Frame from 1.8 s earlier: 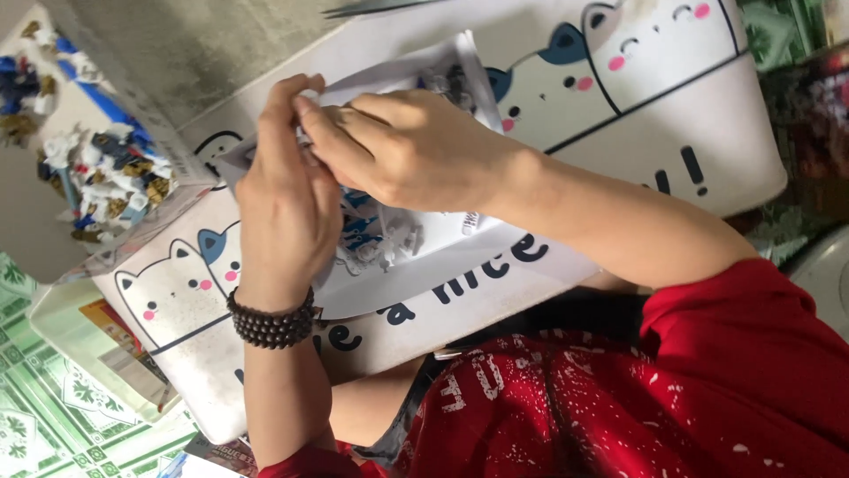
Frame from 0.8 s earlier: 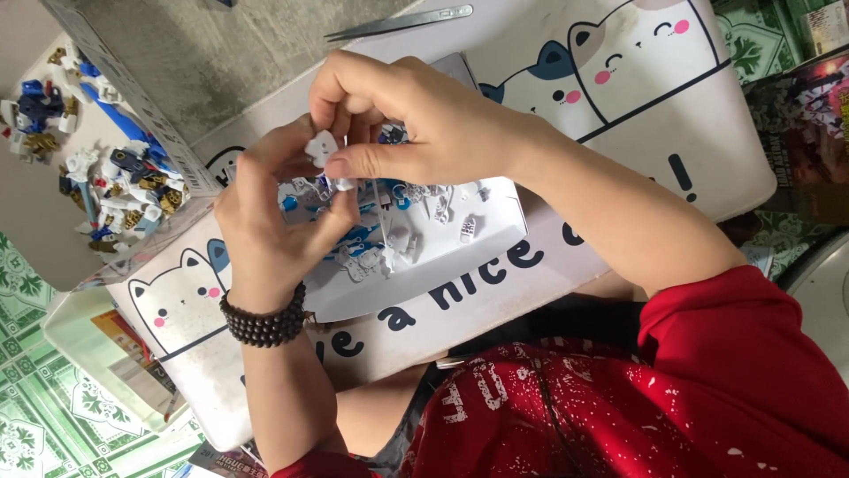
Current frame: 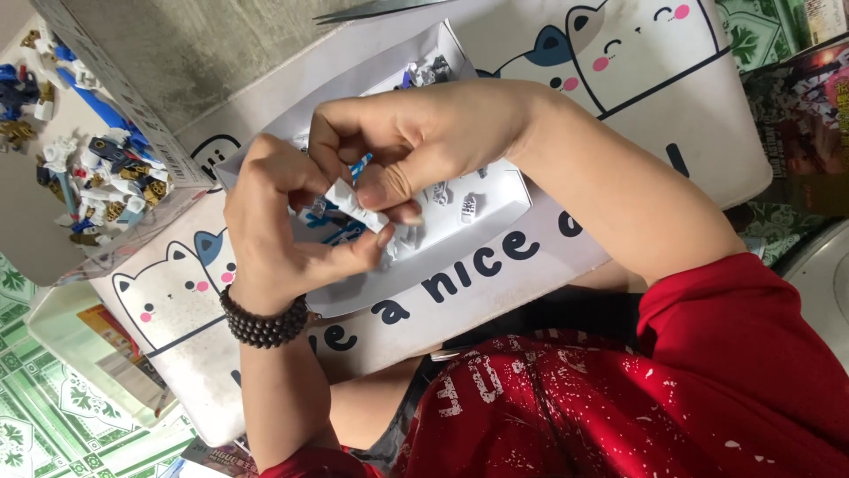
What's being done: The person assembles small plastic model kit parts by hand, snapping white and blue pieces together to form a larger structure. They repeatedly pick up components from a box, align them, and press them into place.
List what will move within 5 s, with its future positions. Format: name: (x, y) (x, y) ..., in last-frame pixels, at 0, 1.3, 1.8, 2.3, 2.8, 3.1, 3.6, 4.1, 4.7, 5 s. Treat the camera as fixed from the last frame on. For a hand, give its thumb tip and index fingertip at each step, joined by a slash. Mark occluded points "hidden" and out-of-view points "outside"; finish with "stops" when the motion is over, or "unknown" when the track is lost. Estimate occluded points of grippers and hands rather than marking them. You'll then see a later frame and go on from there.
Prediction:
white plastic armor shell piece: (356, 206) (368, 235) (373, 232) (306, 158) (336, 107) (331, 101) (327, 99) (324, 99) (325, 107) (324, 111)
white plastic cover piece: hidden hidden (325, 245) (282, 200) hidden hidden hidden hidden hidden hidden
left hand: (388, 219)/(314, 181) (409, 255)/(346, 217) (392, 240)/(329, 234) (333, 175)/(293, 189) (274, 154)/(263, 166) (275, 174)/(283, 162) (287, 166)/(284, 158) (278, 164)/(288, 153) (304, 173)/(300, 165) (292, 137)/(288, 124)
right hand: (369, 208)/(341, 181) (376, 238)/(374, 229) (388, 222)/(387, 197) (320, 156)/(290, 128) (356, 115)/(309, 103) (351, 106)/(318, 92) (348, 109)/(306, 83) (351, 111)/(312, 81) (353, 119)/(317, 98) (351, 123)/(315, 100)

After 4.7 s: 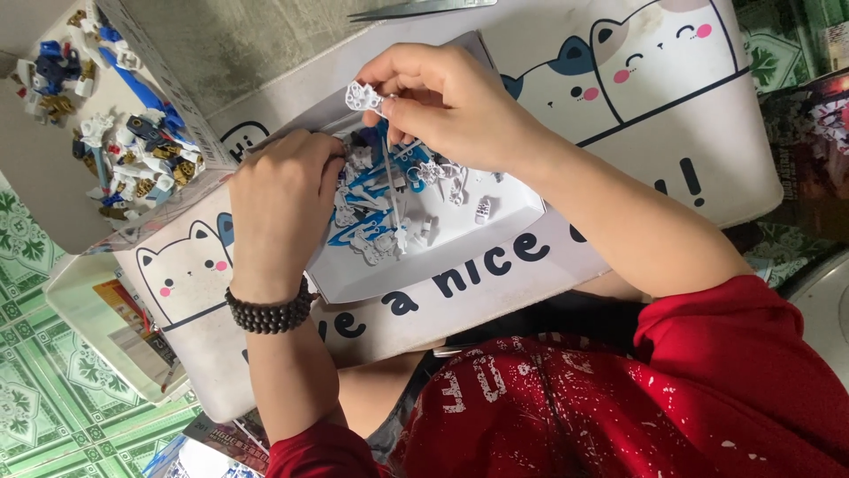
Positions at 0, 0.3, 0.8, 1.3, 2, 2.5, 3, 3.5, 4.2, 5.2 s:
white plastic armor shell piece: (365, 98) (364, 102) (346, 116) (347, 114) (351, 118) (347, 124) (346, 140) (342, 153) (347, 155) (343, 168)
left hand: (335, 161)/(333, 153) (331, 124)/(330, 111) (322, 124)/(318, 108) (326, 123)/(319, 111) (323, 117)/(318, 113) (320, 121)/(307, 119) (318, 137)/(315, 143) (331, 152)/(331, 166) (337, 152)/(328, 168) (345, 167)/(340, 177)
right hand: (390, 112)/(359, 89) (388, 116)/(356, 91) (376, 131)/(349, 105) (379, 131)/(350, 104) (372, 149)/(350, 106) (375, 158)/(356, 113) (377, 170)/(352, 130) (367, 176)/(339, 142) (365, 165)/(347, 142) (374, 181)/(361, 166)

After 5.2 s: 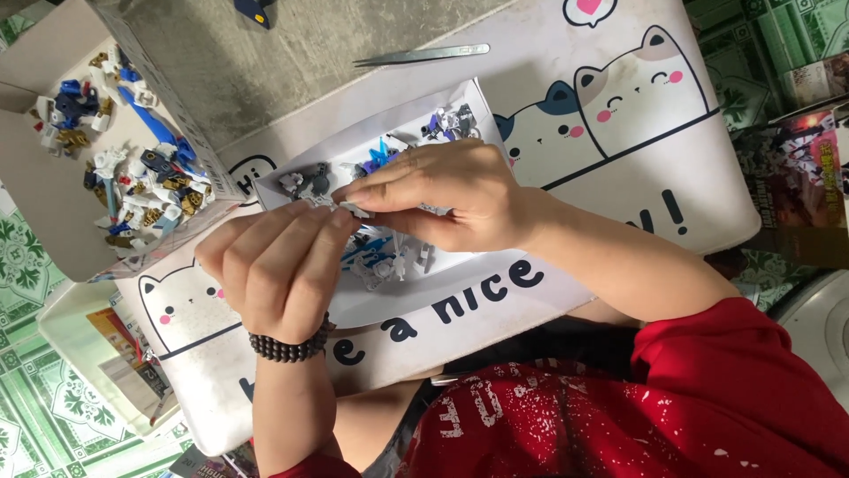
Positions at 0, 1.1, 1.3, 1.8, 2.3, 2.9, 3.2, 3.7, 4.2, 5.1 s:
white plastic armor shell piece: (348, 206) (358, 183) (356, 174) (354, 166) (353, 168) (357, 172) (359, 166) (402, 106) (459, 78) (453, 47)
small dark gray joint piece: hidden hidden hidden (328, 178) (343, 175) (353, 177) hidden hidden hidden hidden
left hand: (349, 204)/(345, 214) (341, 175)/(343, 186) (343, 167)/(334, 172) (318, 169)/(321, 155) (346, 178)/(337, 165) (352, 175)/(342, 166) (347, 167)/(346, 169) (356, 185)/(359, 175) (373, 222)/(376, 221) (409, 231)/(422, 208)
right hand: (375, 216)/(364, 204) (373, 203)/(360, 181) (374, 197)/(356, 169) (374, 184)/(354, 156) (375, 175)/(358, 157) (372, 185)/(359, 159) (366, 183)/(354, 156) (404, 108)/(396, 92) (474, 65)/(463, 80) (462, 51)/(449, 41)

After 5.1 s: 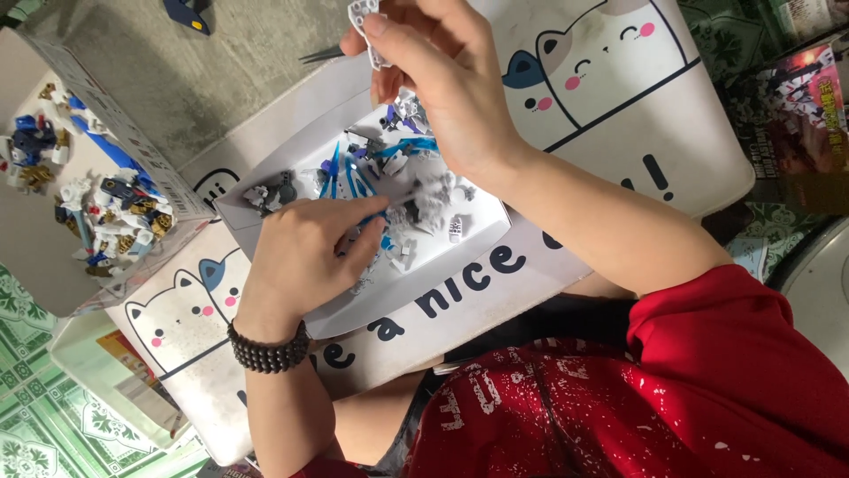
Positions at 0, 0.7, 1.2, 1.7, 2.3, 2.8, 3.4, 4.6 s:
white plastic armor shell piece: (367, 29) (363, 34) (371, 10) (341, 42) (318, 78) (314, 95) (297, 110) (293, 156)
left hand: (371, 230)/(382, 204) (364, 208)/(371, 156) (352, 193)/(329, 142) (360, 203)/(361, 159) (366, 204)/(352, 206) (367, 211)/(372, 193) (283, 182)/(273, 172) (282, 179)/(279, 173)
right hand: (378, 33)/(361, 23) (366, 39)/(340, 6) (377, 29)/outside (342, 69)/(322, 15) (330, 116)/(300, 51) (329, 128)/(293, 73) (322, 162)/(277, 84) (309, 187)/(277, 122)

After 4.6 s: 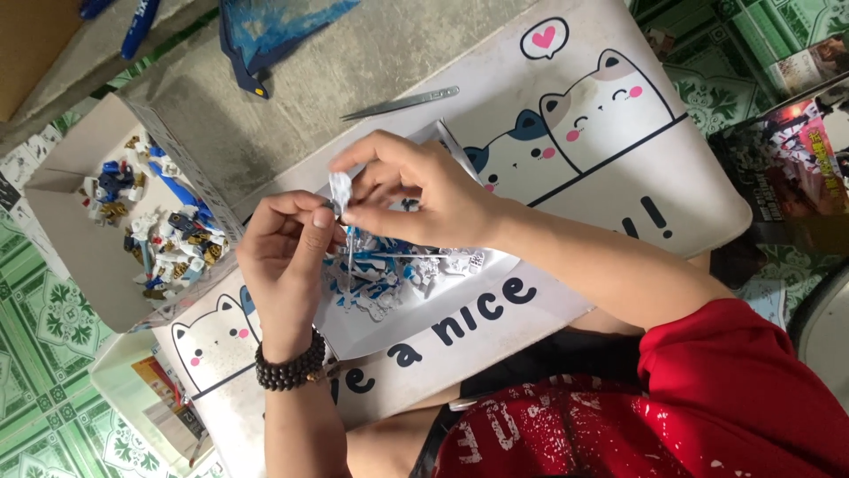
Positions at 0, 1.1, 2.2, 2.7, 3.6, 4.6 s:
right hand: (351, 218)/(331, 166) (360, 199)/(349, 169) (356, 186)/(342, 151) (354, 199)/(343, 172) (360, 192)/(337, 161) (358, 186)/(334, 164)

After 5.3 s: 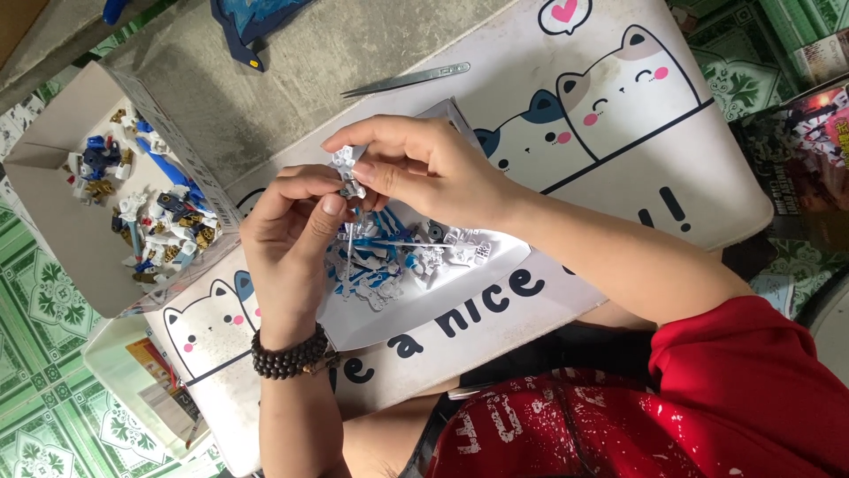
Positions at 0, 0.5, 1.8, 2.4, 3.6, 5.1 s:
small dark gray joint piece: (345, 190) (327, 186) (344, 198) (348, 200) hidden (335, 201)
left hand: (340, 192)/(340, 184) (320, 190)/(320, 186) (345, 206)/(318, 186) (349, 199)/(290, 166) (357, 206)/(309, 164) (334, 201)/(289, 170)

